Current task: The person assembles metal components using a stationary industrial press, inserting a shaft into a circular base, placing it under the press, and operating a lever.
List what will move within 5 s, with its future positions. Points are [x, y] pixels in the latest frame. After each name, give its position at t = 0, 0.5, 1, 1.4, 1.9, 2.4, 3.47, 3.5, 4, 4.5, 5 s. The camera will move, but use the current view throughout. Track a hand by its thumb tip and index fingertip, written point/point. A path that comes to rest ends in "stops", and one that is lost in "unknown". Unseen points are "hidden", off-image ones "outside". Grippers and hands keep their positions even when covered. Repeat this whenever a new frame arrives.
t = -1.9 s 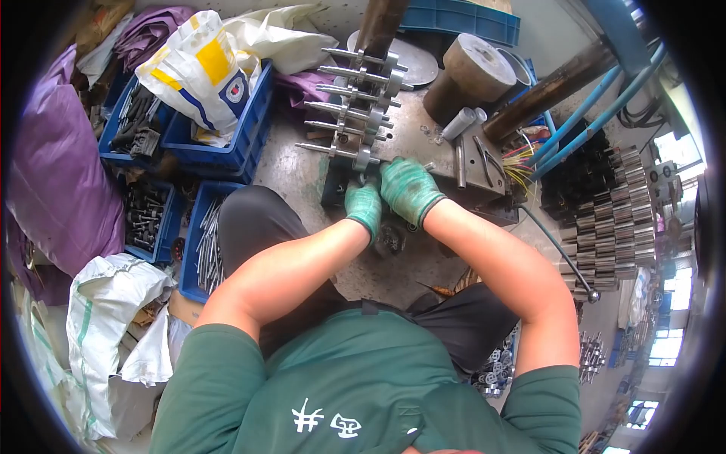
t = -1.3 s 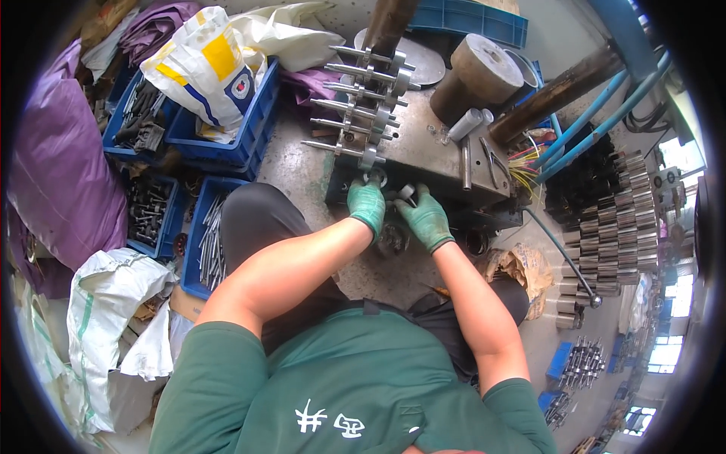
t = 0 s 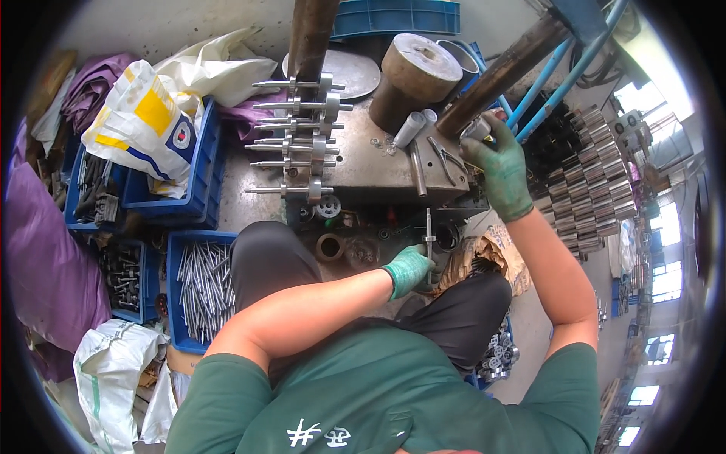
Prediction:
dark steel sleeve tube: [417, 170] [419, 172] [421, 169] [423, 172] [392, 51] outside outside outside outside outside outside
press lever with ball knob: [535, 237] [535, 237] [535, 237] [529, 223] [549, 212] [545, 190] [523, 234] [522, 235] [514, 241] [521, 237] [535, 223]
round slotted metal base: [476, 131] [453, 53] [435, 51] stops
steel shaft with bearing: [429, 238] [430, 221] [428, 216] [419, 221] [424, 122] [411, 19] [432, 24] stops
left hand: [432, 264]/[436, 258] [438, 236]/[439, 233] [434, 219]/[427, 207] [424, 223]/[414, 197] [431, 118]/[428, 82] [418, 15]/outside [441, 27]/[439, 28] [442, 27]/[439, 29] [444, 25]/[437, 28] [444, 27]/[438, 31] [441, 28]/[432, 18]
right hand: [467, 143]/[477, 118] [449, 61]/[458, 53] [439, 57]/[448, 45] [548, 241]/[549, 226] [583, 194]/[597, 181] [580, 147]/[582, 146] [535, 283]/[531, 269] [534, 286]/[529, 272] [523, 298]/[523, 295] [538, 286]/[536, 280] [570, 233]/[574, 217]

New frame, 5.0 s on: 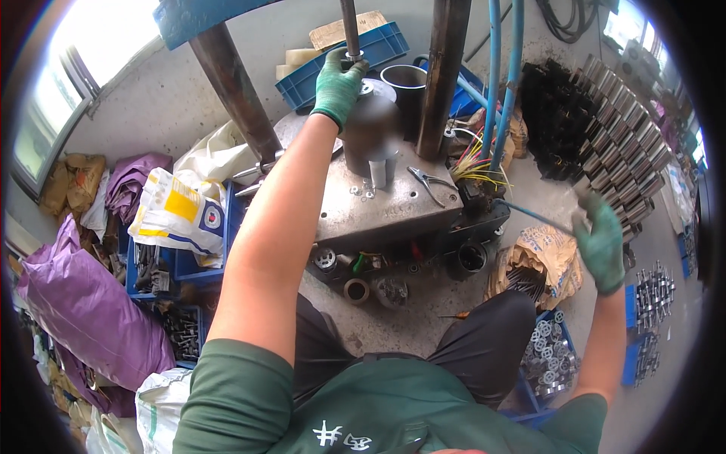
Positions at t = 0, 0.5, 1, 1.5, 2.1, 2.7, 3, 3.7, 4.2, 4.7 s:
dark steel sleeve tube: [349, 25] [353, 30] [356, 37] [359, 42] [359, 43] [355, 43] [341, 31] [322, 36] [389, 155] [408, 206]
press lever with ball knob: [540, 218] [541, 218] [530, 246] [531, 244] [535, 236] [534, 236] [540, 215] [537, 173] [544, 194] [550, 216]
round slotted metal base: [364, 89] [364, 89] [364, 89] [364, 89] [364, 89] [364, 89] [357, 89] [344, 89] [389, 175] [428, 260]
steel shaft with bearing: [356, 64] [360, 70] [363, 71] [364, 74] [364, 77] [362, 79] [352, 77] [333, 73] [400, 220] [425, 250]
left hand: [364, 63]/[356, 58] [349, 54]/[356, 53] [355, 54]/[361, 55] [356, 61]/[363, 57] [357, 63]/[366, 60] [354, 65]/[364, 62] [355, 62]/[360, 57] [333, 69]/[335, 61] [392, 195]/[411, 213] [416, 225]/[427, 236]
right hand: [579, 217]/[579, 196] [579, 220]/[578, 197] [543, 308]/[547, 307] [546, 306]/[549, 303] [560, 284]/[556, 279] [560, 286]/[555, 278] [574, 211]/[577, 196] [558, 105]/[561, 113] [561, 129]/[560, 128] [583, 198]/[584, 190]

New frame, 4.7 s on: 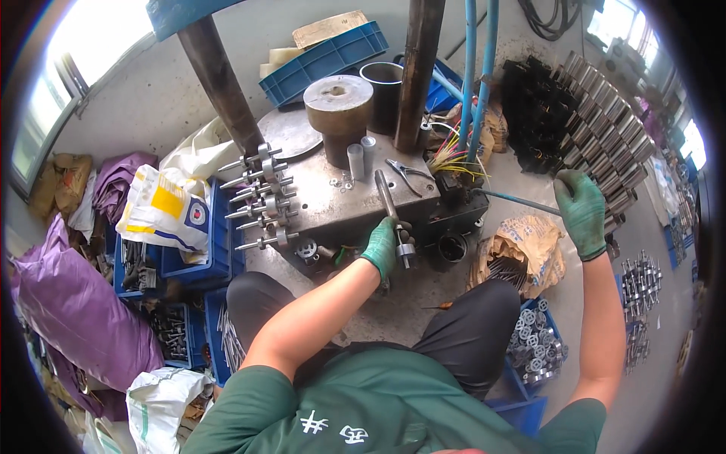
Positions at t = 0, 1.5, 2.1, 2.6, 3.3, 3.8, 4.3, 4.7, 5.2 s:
press lever with ball knob: [525, 202] [512, 214] stops
round slotted metal base: [406, 249] [280, 236] hidden hidden hidden hidden hidden hidden hidden
steel shaft with bearing: [403, 239] [266, 234] hidden hidden hidden hidden hidden hidden hidden
translucent plastic tube: [356, 161] [356, 161] [347, 152] [377, 234] [406, 190] [397, 164] [410, 123] [380, 212] [395, 223]
stack of small bearings: hidden hidden hidden [376, 235] [406, 190] [397, 176] [387, 163] stops
left hand: [394, 215]/[405, 226] [253, 216]/[256, 211] [355, 155]/[340, 146] [379, 225]/[376, 212] [359, 201]/[369, 207] [377, 210]/[392, 217] [359, 205]/[377, 209] [348, 197]/[370, 202] [372, 207]/[374, 205]
right hand: [556, 182]/[558, 175] [402, 229]/[395, 215] [394, 201]/[396, 189] [370, 250]/[371, 233] [410, 192]/[404, 183] [402, 173]/[405, 168] [419, 124]/[412, 106] [391, 216]/[387, 203] [394, 230]/[393, 205]

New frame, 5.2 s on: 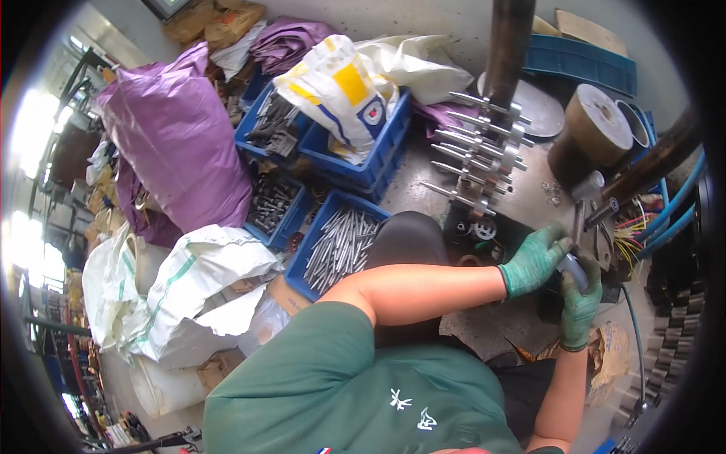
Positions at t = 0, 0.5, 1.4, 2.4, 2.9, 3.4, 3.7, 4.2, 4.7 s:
translucent plastic tube: [574, 271] [540, 238] [164, 78] [207, 112] [275, 158] [231, 116] [154, 71] hidden hidden
left hand: [568, 241]/[566, 238] [519, 257]/[527, 219] [170, 84]/[158, 72] [213, 126]/[203, 116] [276, 171]/[268, 149] [241, 128]/[226, 116] [172, 78]/[151, 71] [299, 88]/[307, 71] [551, 279]/[557, 267]
right hand: [567, 275]/[581, 253] [587, 250]/[587, 223] [605, 283]/[610, 271] [602, 271]/[606, 259] [606, 273]/[610, 259] [606, 269]/[611, 255] [620, 269]/[622, 255] [632, 255]/[642, 231] [605, 218]/[616, 201]

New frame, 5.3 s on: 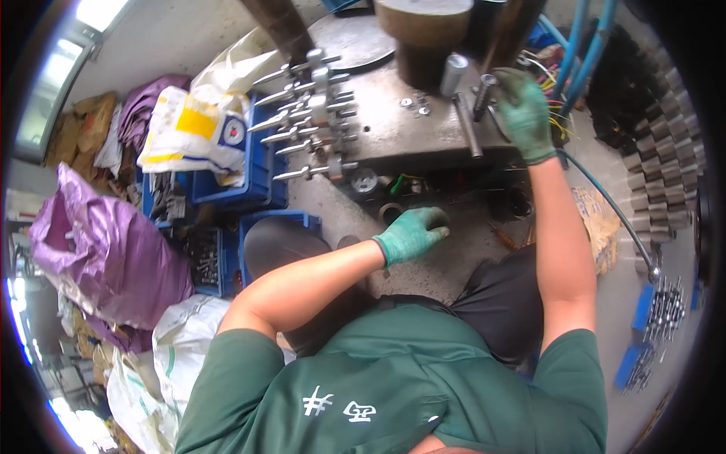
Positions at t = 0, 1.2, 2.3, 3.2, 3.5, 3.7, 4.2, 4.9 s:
small steel bearing: [490, 78] [508, 162] [482, 147] [448, 174] [435, 178] [437, 188] [459, 182] [491, 173]
steel shaft: hidden hidden [467, 183] [453, 167] [438, 175] [440, 185] [461, 183] [494, 188]
round slotted metal base: [364, 182] [364, 182] [364, 182] [364, 182] [364, 182] [366, 178] [405, 125] [495, 13]
left hand: [446, 231]/[446, 222] [276, 269]/[280, 273] [456, 222]/[465, 211] [444, 209]/[452, 192] [441, 203]/[451, 180] [444, 214]/[456, 185] [461, 217]/[474, 208] [498, 196]/[504, 193]
right hand: [496, 88]/[496, 75] [513, 167]/[507, 156] [487, 163]/[478, 137] [450, 168]/[433, 160] [443, 176]/[426, 175] [471, 178]/[459, 179] [456, 213]/[451, 208] [487, 24]/[494, 3]

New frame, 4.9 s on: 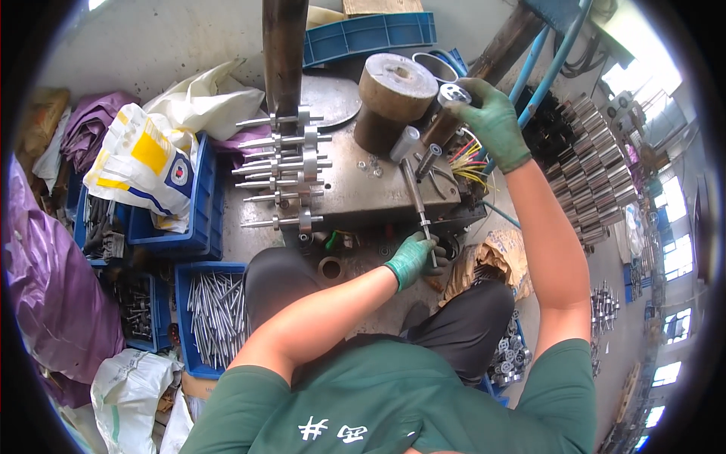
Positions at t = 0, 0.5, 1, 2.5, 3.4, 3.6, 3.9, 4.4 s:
dark steel sleeve tube: [412, 186] [412, 186] [407, 190] outside outside outside outside [395, 0]
press lever with ball knob: [504, 217] [512, 221] [520, 226] [522, 215] [504, 243] [506, 242] [506, 242] [513, 230]
small steel bearing: [425, 224] [422, 214] [414, 228] [393, 28] [402, 30] stops
steel shaft: [428, 236] [426, 227] [414, 242] [391, 44] [399, 44] stops
round slotted metal base: [454, 96] [401, 68] stops
left hand: [433, 242]/[436, 239] [429, 226]/[424, 216] [421, 243]/[411, 219] [399, 41]/[396, 29] [406, 44]/[405, 47] stops
right hand: [445, 105]/[450, 86] [396, 72]/[405, 61] [529, 213]/[529, 197] [568, 215]/[570, 199] [526, 298]/[526, 297] [527, 297]/[529, 298] [527, 295]/[530, 298] [549, 263]/[551, 250]

